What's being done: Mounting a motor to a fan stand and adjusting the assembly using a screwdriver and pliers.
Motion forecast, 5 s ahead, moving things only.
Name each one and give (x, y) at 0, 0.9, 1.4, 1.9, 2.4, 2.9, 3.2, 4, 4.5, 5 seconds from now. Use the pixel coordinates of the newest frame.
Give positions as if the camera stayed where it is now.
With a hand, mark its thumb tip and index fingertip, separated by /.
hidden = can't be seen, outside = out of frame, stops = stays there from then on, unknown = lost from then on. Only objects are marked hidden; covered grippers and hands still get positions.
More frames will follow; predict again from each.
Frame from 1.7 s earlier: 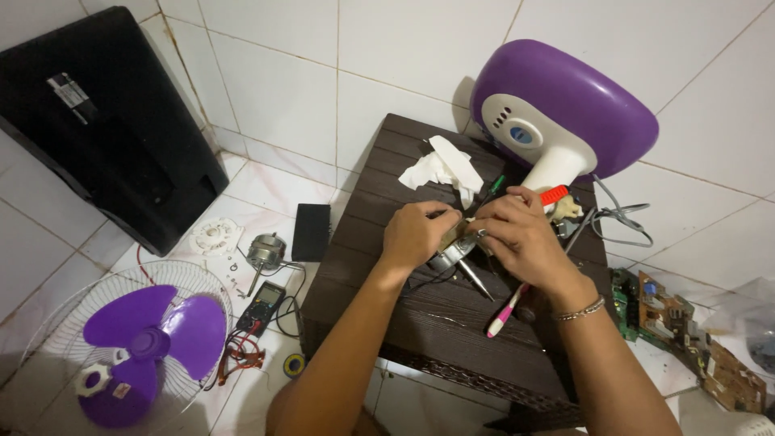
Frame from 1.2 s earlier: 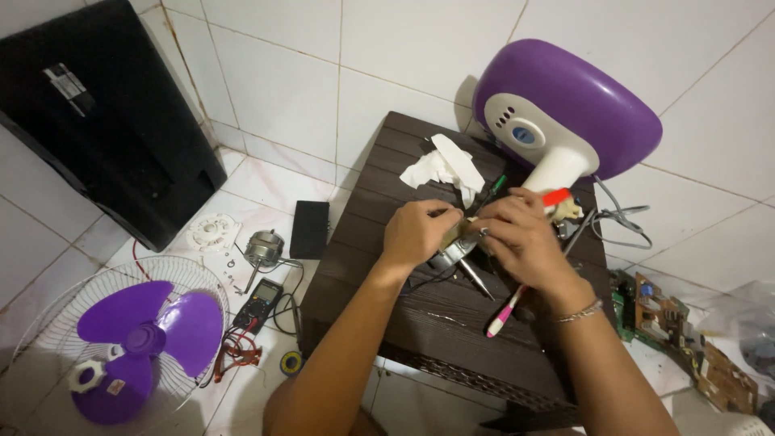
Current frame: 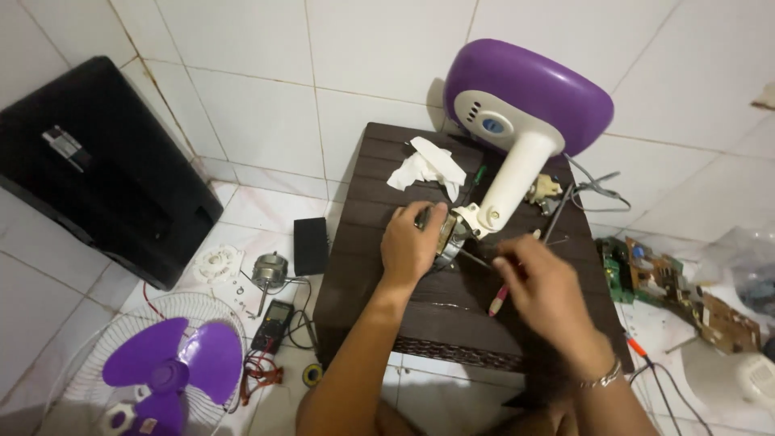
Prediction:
orange utility knife: (510, 242) (494, 356) (498, 365) (494, 365) (489, 360) (486, 363) (491, 365) (481, 361) stops
left hand: (444, 206)/(430, 208) (459, 231)/(430, 223) (455, 235)/(429, 224) (459, 237)/(433, 226) stops
right hand: (497, 265)/(495, 253) (469, 273)/(473, 265) stops

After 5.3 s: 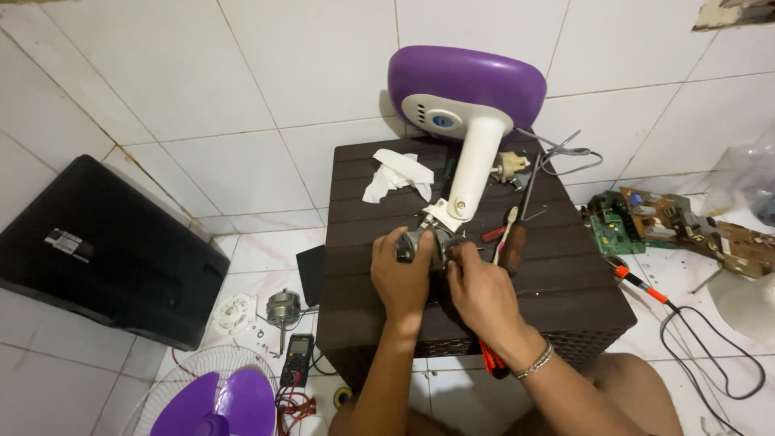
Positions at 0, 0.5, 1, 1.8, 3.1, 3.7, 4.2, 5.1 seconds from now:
orange utility knife: (487, 349) (541, 284) (552, 266) (558, 251) stops
pink and white toothbrush: (501, 242) (501, 242) (501, 242) (506, 253) (449, 259) (468, 281) (457, 285) (548, 260)
right hand: (452, 267)/(455, 260) (549, 219)/(547, 213) (548, 218)/(551, 199) (503, 299)/(497, 292) (458, 305)/(451, 268) (481, 338)/(479, 295) (471, 347)/(466, 299) (562, 310)/(558, 275)

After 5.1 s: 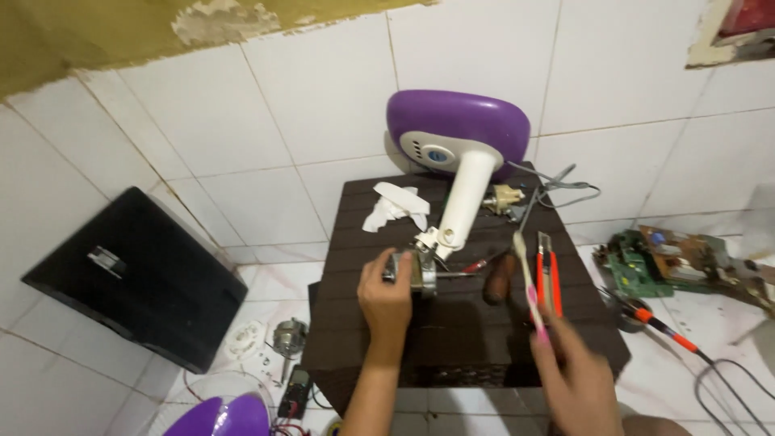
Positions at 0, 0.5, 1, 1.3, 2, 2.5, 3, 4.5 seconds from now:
orange utility knife: (547, 279) (545, 281) (545, 228) (493, 245) (496, 250) (494, 255) stops
pink and white toothbrush: (530, 288) (467, 255) stops
right hand: (540, 340)/(539, 304) (531, 276)/(558, 247) (531, 241)/(536, 211) (458, 264)/(446, 254) (466, 270)/(451, 260) (462, 274)/(443, 263) stops

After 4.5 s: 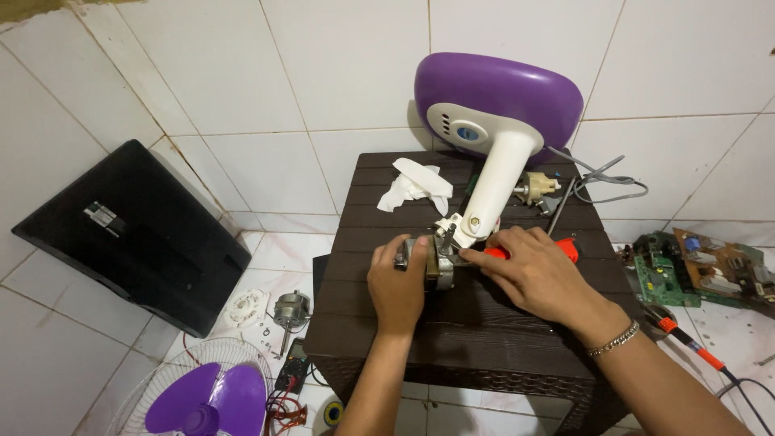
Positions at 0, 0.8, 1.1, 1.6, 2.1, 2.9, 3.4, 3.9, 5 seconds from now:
silver fan motor with shaft: (435, 263) (435, 263) (435, 262) (428, 258) (418, 254) (416, 260) (403, 251) (416, 240) (416, 221)
orange utility knife: (521, 253) (522, 250) (522, 247) (540, 233) (538, 228) (585, 202) (569, 195) (494, 201) (505, 223)
left hand: (427, 238)/(409, 237) (426, 239)/(409, 236) (425, 239)/(409, 236) (424, 231)/(409, 219) (410, 223)/(400, 216) (435, 275)/(388, 246) (418, 272)/(380, 239) (434, 265)/(395, 210) (426, 230)/(405, 197)
right hand: (486, 270)/(467, 258) (485, 257)/(473, 239) (488, 252)/(477, 232) (534, 227)/(527, 203) (533, 224)/(522, 204) (576, 200)/(584, 186) (560, 197)/(575, 183) (490, 216)/(491, 197) (436, 251)/(439, 246)

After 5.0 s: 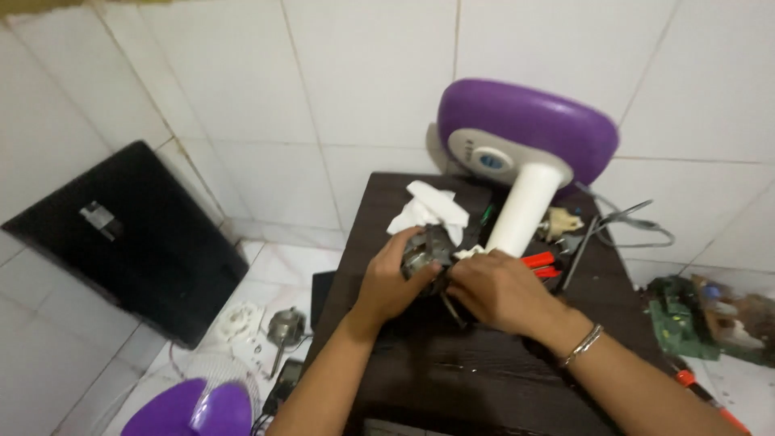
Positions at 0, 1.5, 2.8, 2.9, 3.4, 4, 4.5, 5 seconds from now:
silver fan motor with shaft: (430, 256) (417, 266) (418, 264) (417, 263) (414, 262) (392, 244) (402, 256) (408, 260)
orange utility knife: (528, 266) (534, 276) (539, 300) (541, 299) (542, 301) (560, 293) (556, 294) (569, 294)
left hand: (441, 267)/(420, 228) (414, 235)/(419, 239) (414, 236)/(415, 240) (411, 235)/(412, 241) (408, 233)/(412, 243) (361, 217)/(398, 227) (374, 224)/(408, 244) (389, 241)/(408, 236)
right hand: (450, 290)/(453, 284) (450, 270)/(450, 263) (439, 290)/(441, 284) (446, 281)/(447, 274) (444, 287)/(449, 280) (461, 265)/(463, 251) (462, 264)/(461, 252) (473, 254)/(477, 247)

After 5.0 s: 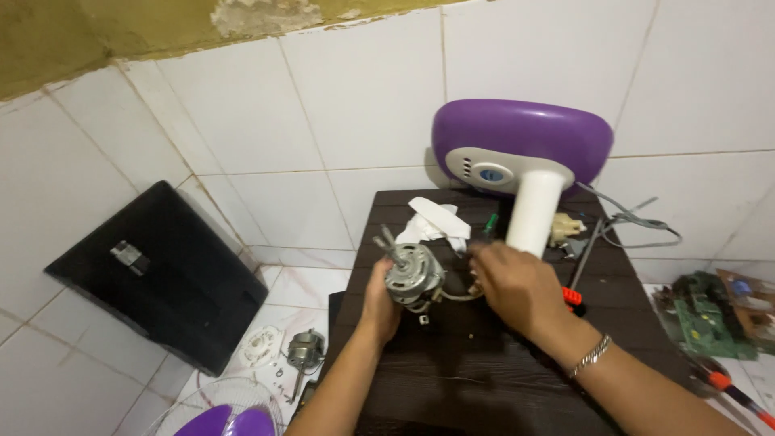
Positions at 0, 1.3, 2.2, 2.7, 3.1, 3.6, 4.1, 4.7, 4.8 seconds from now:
silver fan motor with shaft: (413, 275) (406, 272) (414, 268) (407, 284) (413, 295) (416, 287) (419, 274) (407, 270) (407, 270)
orange utility knife: (568, 298) (595, 281) (607, 337) (613, 319) stops
cream plastic gearbox: (566, 228) (566, 228) (566, 228) (566, 228) (555, 229) (589, 214) (523, 239) (497, 243) (472, 224)
left hand: (392, 258)/(412, 251) (387, 256)/(396, 254) (389, 263)/(381, 270) (382, 309)/(334, 301) (388, 314)/(354, 289) (420, 287)/(393, 261) (417, 267)/(400, 244) (490, 238)/(489, 217) (480, 231)/(460, 213)
right hand: (471, 265)/(475, 257) (578, 231)/(598, 202) (599, 296)/(638, 261) (590, 260)/(606, 229) (544, 245)/(560, 222) (575, 233)/(602, 193) (513, 258)/(536, 214) (487, 271)/(509, 229) (502, 263)/(530, 218)

